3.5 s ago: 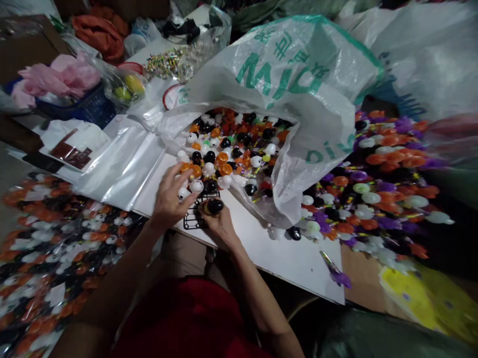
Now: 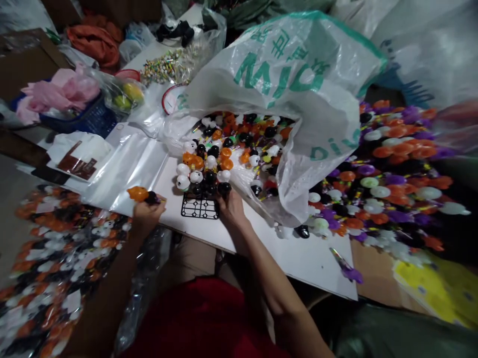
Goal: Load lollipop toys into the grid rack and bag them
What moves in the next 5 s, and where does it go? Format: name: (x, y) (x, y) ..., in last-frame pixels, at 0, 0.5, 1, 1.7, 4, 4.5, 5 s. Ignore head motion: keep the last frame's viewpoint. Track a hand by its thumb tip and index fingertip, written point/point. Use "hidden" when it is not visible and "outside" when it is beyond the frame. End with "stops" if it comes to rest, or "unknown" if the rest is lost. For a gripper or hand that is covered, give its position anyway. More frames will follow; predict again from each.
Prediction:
orange pumpkin lollipop toy: (138, 194) hidden hidden (200, 205) (195, 210) stops
black lollipop toy: hidden hidden (232, 141) (243, 207) (209, 208) stops
white ghost lollipop toy: hidden hidden hidden hidden (221, 212) (223, 204) (232, 200)
right hand: (218, 196)/(218, 194) (237, 180)/(232, 179) (239, 144)/(232, 141) (228, 213)/(229, 211) (219, 214)/(217, 213) (222, 211)/(221, 210) (251, 164)/(249, 156)

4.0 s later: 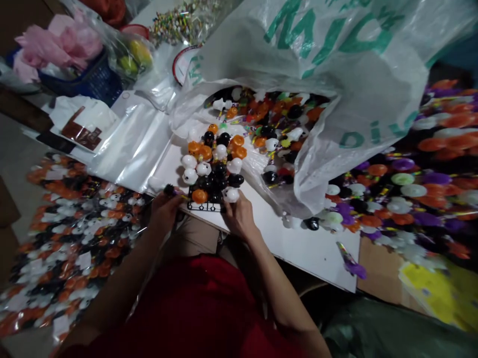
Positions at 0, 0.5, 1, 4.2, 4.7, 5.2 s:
white ghost lollipop toy: (232, 195) (235, 187) (248, 183) stops
white ghost lollipop toy: hidden hidden (187, 191) (209, 189) stops
white ghost lollipop toy: hidden hidden hidden hidden (192, 188) (190, 174)
black lollipop toy: hidden hidden hidden (260, 192) (241, 202) (217, 180)
right hand: (226, 199)/(224, 197) (230, 196)/(228, 195) (267, 148)/(265, 139) (257, 207)/(265, 196) (223, 198)/(224, 197) (217, 188)/(217, 186)

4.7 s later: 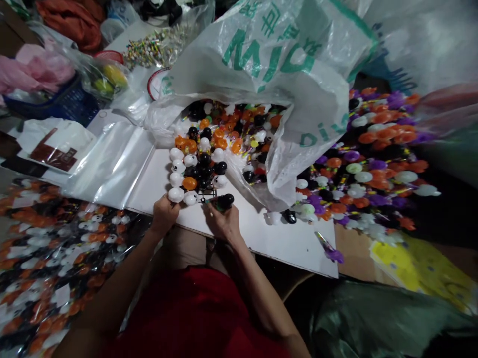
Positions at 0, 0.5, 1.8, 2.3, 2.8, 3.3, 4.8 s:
black grid rack for lollipop toys: (199, 179) (199, 179) (199, 179) (203, 189) (204, 195) (187, 202) (186, 212)
clear plastic packaging bag: (112, 162) (112, 162) (112, 162) (112, 162) (105, 166) (84, 151) (93, 44)
orange pumpkin lollipop toy: (190, 183) (190, 183) (190, 183) (193, 200) (195, 208) (178, 212) (180, 216)
black lollipop toy: (220, 168) (220, 168) hidden hidden (217, 187) stops
white ghost lollipop toy: (221, 181) (221, 181) hidden hidden (225, 201) (208, 208) (219, 210)
white ghost lollipop toy: (190, 198) (190, 198) hidden hidden (200, 222) (181, 228) (186, 230)
white ghost lollipop toy: (176, 195) (172, 181) (169, 186) (179, 204) (187, 221) (168, 225) (168, 230)
black lollipop toy: (224, 202) (199, 184) hidden hidden (214, 217) (196, 225) (203, 224)
orange pumpkin lollipop toy: hidden hidden (220, 192) (224, 204) (228, 217) (210, 225) (219, 224)
left hand: (180, 199)/(175, 203) (182, 192)/(176, 195) (235, 193)/(234, 176) (165, 154)/(164, 143) (116, 147)/(122, 150) (43, 50)/(48, 50) outside
right hand: (205, 200)/(207, 199) (200, 191)/(200, 190) (218, 192)/(217, 192) unknown

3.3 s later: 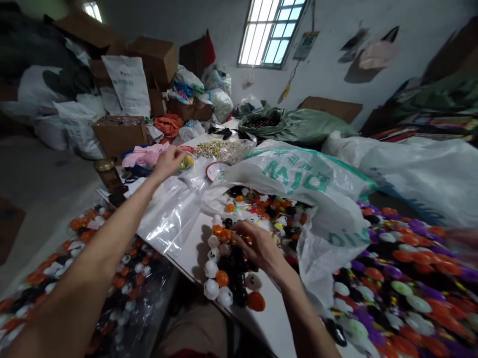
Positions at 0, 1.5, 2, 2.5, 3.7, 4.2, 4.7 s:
black grid rack for lollipop toys: (233, 271) (240, 278) (240, 278) (240, 278) (234, 284) (232, 256) (226, 238)
clear plastic packaging bag: (173, 207) (249, 196) (257, 234) (262, 164) (239, 228) (230, 228) (227, 219)
orange pumpkin lollipop toy: (222, 278) (224, 283) (224, 283) (224, 283) (217, 309) hidden hidden
white ghost lollipop toy: (253, 282) (262, 289) (262, 289) (262, 289) (254, 315) hidden hidden
white ghost lollipop toy: (211, 289) (213, 294) (213, 294) (213, 294) (203, 317) hidden hidden
left hand: (185, 161)/(184, 159) (242, 168)/(234, 155) (258, 173)/(263, 165) (232, 158)/(239, 151) (205, 251)/(210, 255) (209, 254)/(216, 253) (212, 245)/(216, 246)
right hand: (234, 236)/(231, 238) (278, 198)/(283, 207) (267, 200)/(280, 207) (308, 173)/(302, 190) unknown

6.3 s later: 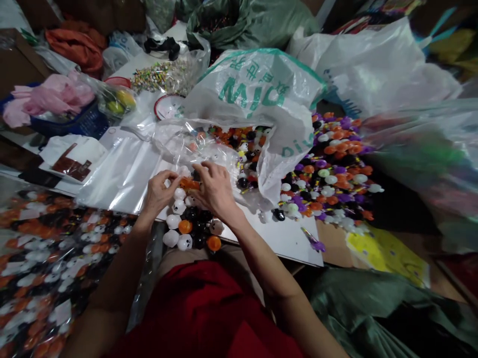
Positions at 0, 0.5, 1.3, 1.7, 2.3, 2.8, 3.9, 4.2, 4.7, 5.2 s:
black grid rack for lollipop toys: (194, 215) (203, 220) (198, 226) (201, 219) (202, 241) (200, 231) (94, 217) (141, 208) hidden outside
clear plastic packaging bag: (196, 164) (205, 188) (195, 214) (198, 210) (200, 227) (198, 223) (150, 185) (157, 207) (39, 351) outside
small pink paper label: (204, 207) (208, 214) (200, 220) (203, 213) (205, 245) (204, 224) (131, 166) (160, 176) hidden hidden
orange pumpkin lollipop toy: (184, 227) (189, 231) (185, 245) (191, 239) (191, 270) (190, 252) hidden hidden hidden hidden
white ghost lollipop toy: (216, 227) (219, 237) (217, 247) (223, 236) (226, 265) (222, 251) hidden hidden hidden hidden
white ghost lollipop toy: (184, 243) (186, 250) (184, 265) (192, 260) (192, 265) (192, 270) hidden hidden hidden hidden
white ghost lollipop toy: (171, 238) (177, 240) (174, 253) (179, 248) (177, 281) (178, 266) hidden hidden hidden hidden
orange pumpkin lollipop toy: (214, 243) (214, 256) (215, 267) (222, 255) (225, 284) (222, 270) hidden hidden hidden hidden
left hand: (178, 179)/(178, 181) (168, 197)/(167, 199) (172, 213)/(174, 213) unknown
right hand: (194, 185)/(193, 167) (234, 207)/(229, 202) (219, 210)/(216, 204) (208, 198)/(209, 198) (221, 236)/(225, 244) (234, 232)/(231, 229) (210, 173)/(203, 166) (187, 231)/(183, 233) unknown

